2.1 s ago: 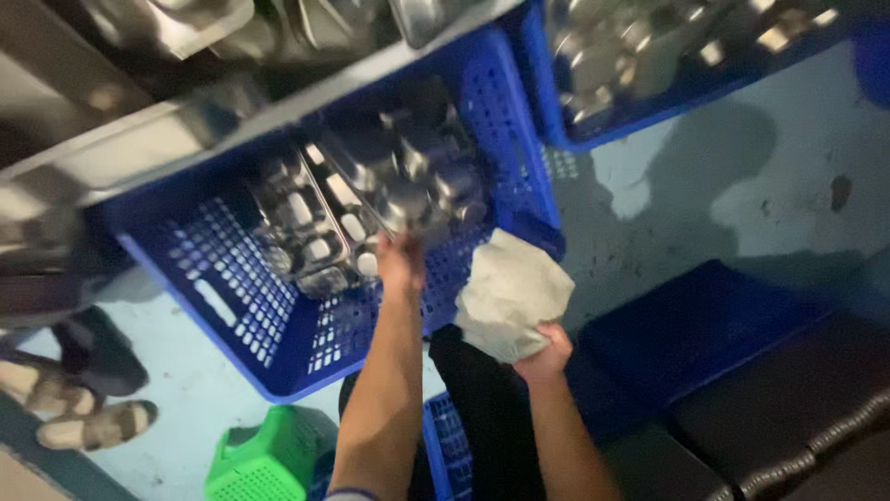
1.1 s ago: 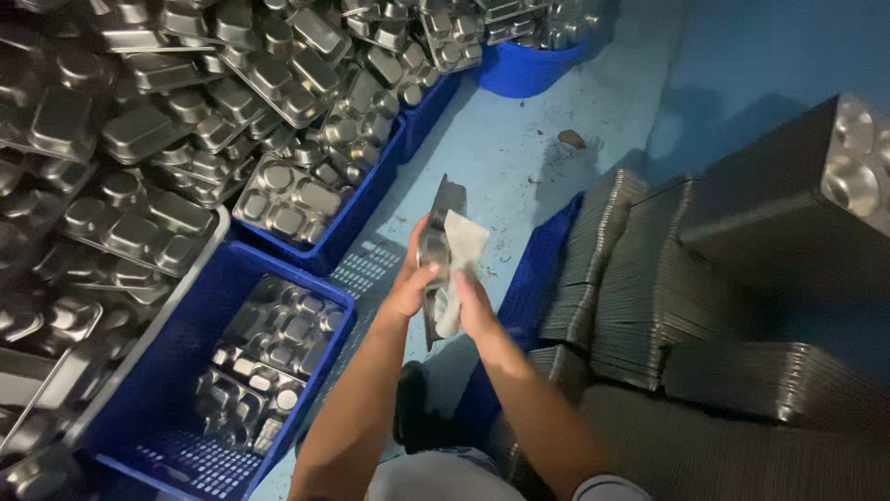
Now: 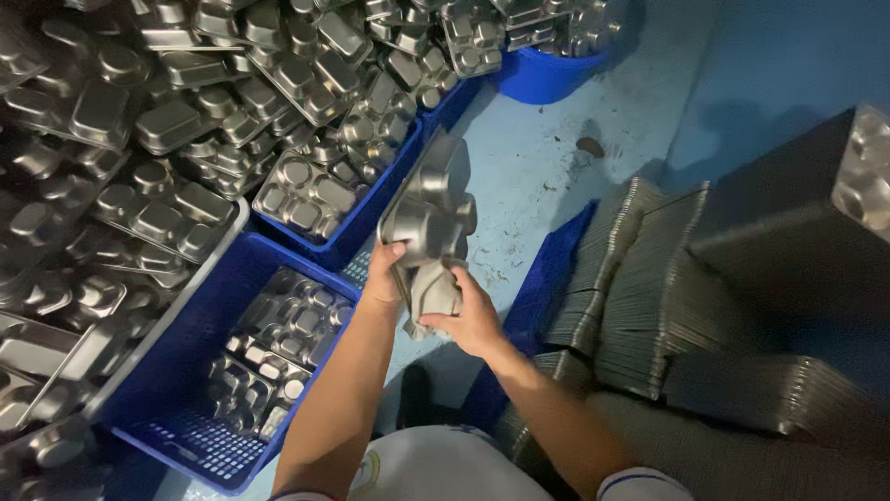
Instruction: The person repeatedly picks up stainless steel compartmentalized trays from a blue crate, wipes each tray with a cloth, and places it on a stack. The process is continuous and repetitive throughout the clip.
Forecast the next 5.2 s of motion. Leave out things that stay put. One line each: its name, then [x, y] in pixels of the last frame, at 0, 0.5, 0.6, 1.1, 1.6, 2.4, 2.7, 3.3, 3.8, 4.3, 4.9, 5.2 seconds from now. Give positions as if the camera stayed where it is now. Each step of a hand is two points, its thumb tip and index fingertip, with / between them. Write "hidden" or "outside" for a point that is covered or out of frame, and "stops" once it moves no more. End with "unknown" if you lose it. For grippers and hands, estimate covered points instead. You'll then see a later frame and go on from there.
white wiping cloth: [432, 295] [441, 251] [424, 249] [434, 272] [377, 286] [474, 229] [439, 214] [440, 197] [476, 245] [372, 303] [433, 284] [409, 285]
steel compartment tray: [428, 223] [383, 236] [382, 235] [342, 217] [357, 220] [353, 239] [347, 245] [410, 264] [360, 260] [322, 220] [338, 218] [333, 204]
left hand: [399, 250]/[413, 214] [326, 260]/[364, 229] [332, 272]/[364, 230] [296, 260]/[322, 216] [316, 264]/[339, 221] [286, 282]/[320, 230] [275, 277]/[308, 229] [376, 363]/[396, 259] [262, 323]/[295, 261] [279, 303]/[297, 243] [356, 327]/[338, 238] [384, 340]/[390, 263]
right hand: [421, 318]/[444, 264] [431, 294]/[420, 266] [423, 294]/[410, 240] [425, 273]/[435, 232] [364, 324]/[387, 265] [474, 224]/[463, 222] [448, 249]/[446, 228] [446, 195]/[458, 166] [463, 205]/[446, 199] [389, 354]/[374, 318] [456, 269]/[433, 254] [415, 255]/[409, 241]

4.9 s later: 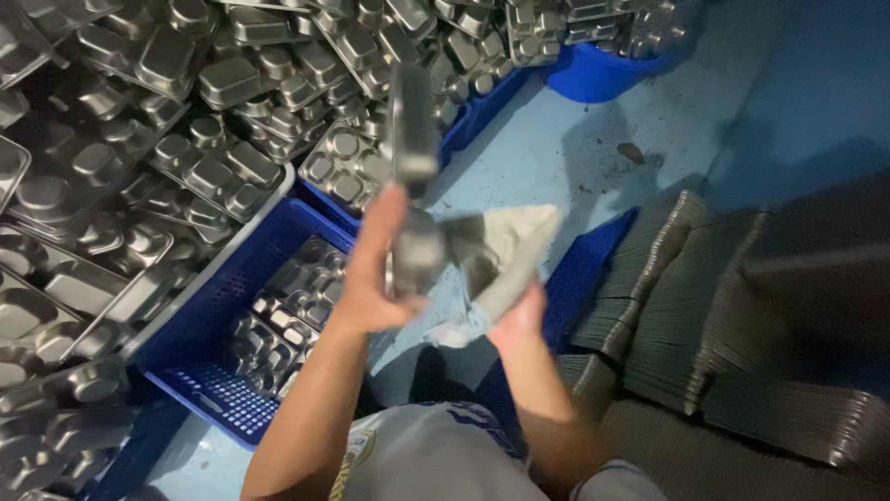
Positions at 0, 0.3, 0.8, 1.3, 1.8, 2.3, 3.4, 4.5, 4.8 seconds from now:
white wiping cloth: [487, 271] [466, 269] [511, 228] [433, 273] [503, 206] [492, 151] [425, 234] [588, 273] [503, 340]
steel compartment tray: [414, 195] [404, 180] [394, 175] [447, 197] [435, 207] [425, 239] [432, 249] [456, 203] [585, 211]
left hand: [421, 304]/[410, 214] [440, 320]/[458, 245] [320, 240]/[341, 212] [390, 248]/[395, 197] [353, 248]/[375, 225] [366, 249]/[380, 221] [370, 256]/[389, 239] [331, 211]/[387, 186] [432, 195]/[485, 178]
right hand: [513, 259]/[489, 242] [477, 240]/[470, 225] [496, 218]/[505, 204] [427, 304]/[423, 299] [495, 228]/[491, 207] [473, 228]/[491, 166] [424, 235]/[436, 198] [593, 317]/[599, 267] [539, 327]/[552, 297]

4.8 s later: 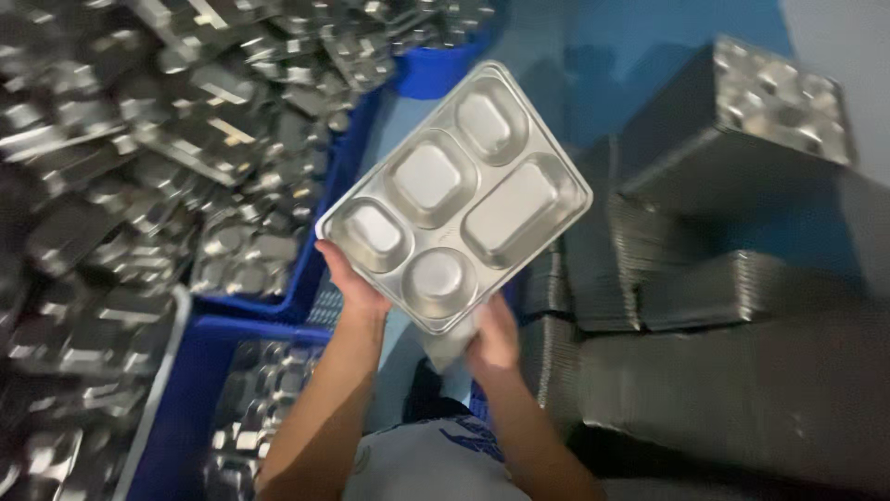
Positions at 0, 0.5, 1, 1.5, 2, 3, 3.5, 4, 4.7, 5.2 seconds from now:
white wiping cloth: [451, 341] [585, 261] [633, 224] [511, 207] [288, 406] [348, 411] [356, 366] [441, 251] [420, 242] [393, 267]
steel compartment tray: [453, 198] [664, 153] [733, 96] stops
steel compartment tray: [238, 479] [238, 479] [238, 479] [238, 479] [238, 479] [250, 483] [232, 402] [388, 253] [401, 235] [385, 186]
left hand: [318, 247]/[363, 207] [603, 258]/[607, 215] [662, 165]/[678, 133] [504, 195]/[500, 191] [330, 396]/[285, 385] [291, 483]/[288, 478] [284, 446]/[271, 438] [396, 317]/[401, 300] [396, 262]/[389, 218] [363, 236]/[379, 201]
right hand: [474, 312]/[473, 280] [615, 244]/[618, 231] [649, 234]/[658, 221] [524, 211]/[528, 183] [340, 370]/[323, 379] [361, 399]/[350, 403] [378, 354]/[360, 351] [455, 259]/[442, 242] [461, 237]/[413, 218] [384, 296]/[381, 272]

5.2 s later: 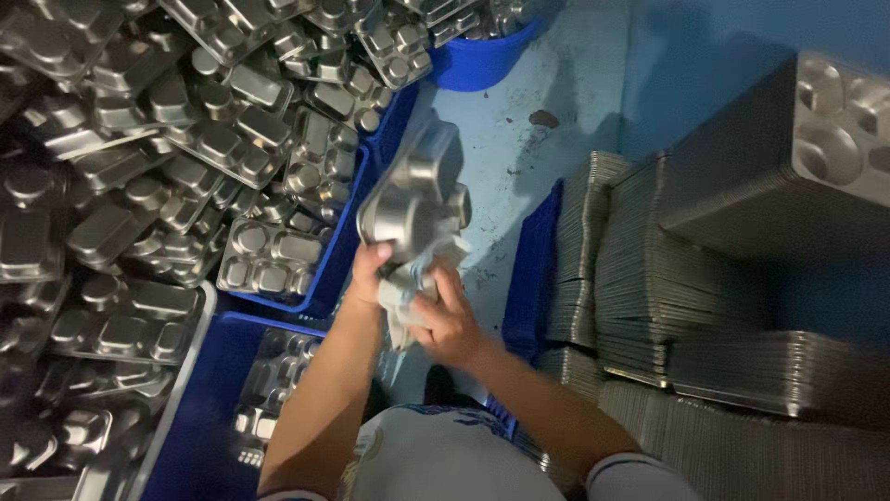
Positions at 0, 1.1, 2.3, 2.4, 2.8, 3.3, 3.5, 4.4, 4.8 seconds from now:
white wiping cloth: [417, 285] [401, 308] [487, 252] [520, 209] [459, 192] [454, 219] [462, 224] [450, 259] [472, 229]
steel compartment tray: [414, 202] [392, 221] [438, 241] [466, 247] [426, 249] [376, 266] [393, 267] [368, 235] [371, 205]
left hand: [386, 251]/[407, 208] [385, 255]/[394, 215] [433, 341]/[424, 243] [451, 365]/[450, 257] [449, 360]/[446, 258] [335, 338]/[347, 268] [340, 339]/[355, 271] [418, 348]/[432, 249] [348, 306]/[254, 257]
right hand: [406, 316]/[404, 292] [419, 327]/[404, 302] [515, 235]/[478, 222] [519, 204]/[478, 199] [465, 217]/[460, 191] [439, 244]/[447, 202] [437, 256]/[446, 227] [447, 216]/[414, 229] [432, 232]/[427, 226]

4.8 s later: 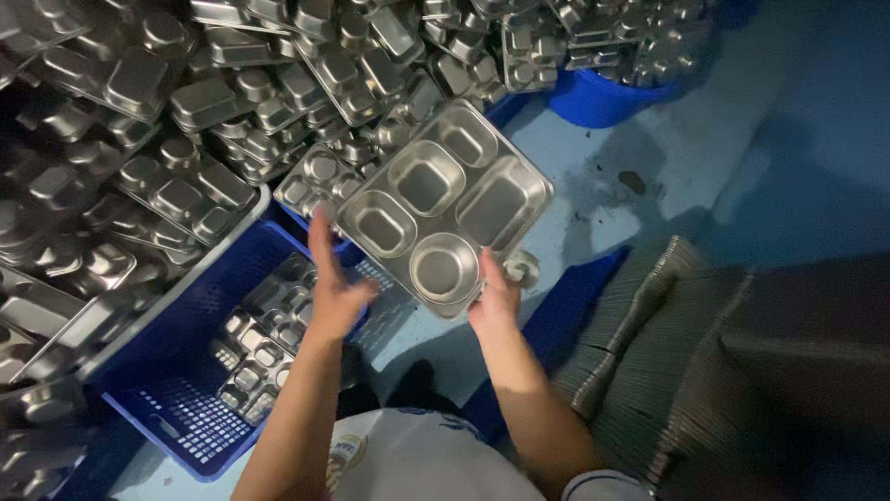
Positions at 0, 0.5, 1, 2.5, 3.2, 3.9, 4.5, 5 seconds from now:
white wiping cloth: [519, 270] [442, 244] [385, 315] [487, 234] [455, 234] [409, 248] [375, 264] [507, 229]
steel compartment tray: [445, 206] [369, 221] [394, 223] [361, 289] [385, 284] [395, 276] [377, 297] [381, 268]
left hand: [380, 286]/[324, 202] [345, 245]/[338, 217] [347, 260]/[353, 219] [324, 301]/[348, 243] [351, 297]/[371, 234] [359, 280]/[368, 235] [335, 292]/[369, 236] [304, 258]/[350, 233]
right hand: [482, 254]/[479, 245] [442, 312]/[438, 270] [385, 325]/[376, 301] [474, 254]/[476, 228] [398, 304]/[421, 245] [371, 290]/[396, 250] [363, 300]/[355, 275] [543, 284]/[543, 251]

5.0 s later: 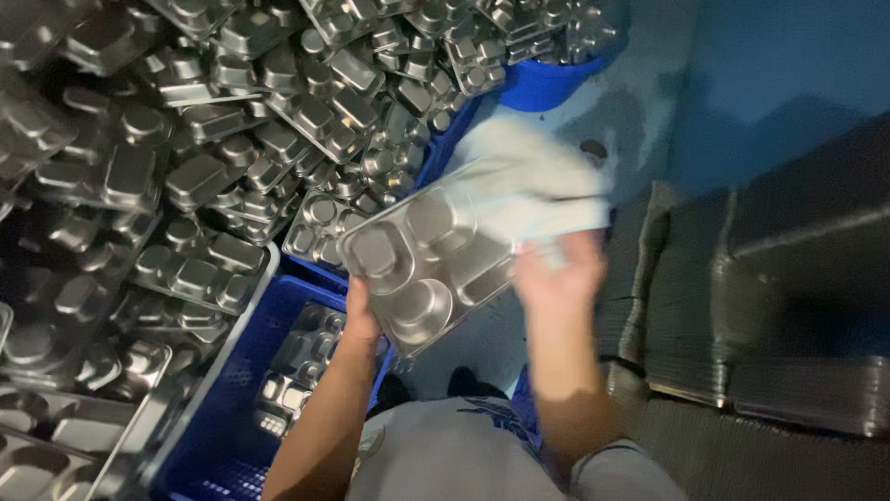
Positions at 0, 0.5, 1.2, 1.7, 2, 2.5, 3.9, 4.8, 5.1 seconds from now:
white wiping cloth: [528, 188] [564, 306] [816, 276] [824, 255] [708, 221] [450, 265] [356, 382] [407, 388] [403, 342]
steel compartment tray: [434, 253] [536, 184] outside outside outside hidden hidden hidden hidden
left hand: [352, 277]/[380, 246] [400, 205]/[437, 176] [798, 244]/[780, 233] [781, 222]/[760, 196] [689, 234]/[694, 210] [434, 291]/[450, 263] [333, 413]/[326, 410] [288, 377]/[297, 388] [314, 368]/[314, 380]
right hand: [578, 223]/[567, 197] [585, 311]/[574, 295] [862, 278]/[864, 266] [833, 279]/[847, 257] [689, 257]/[719, 220] [477, 317]/[480, 308] [363, 381]/[357, 381] [430, 378]/[424, 376] [424, 329]/[410, 323]

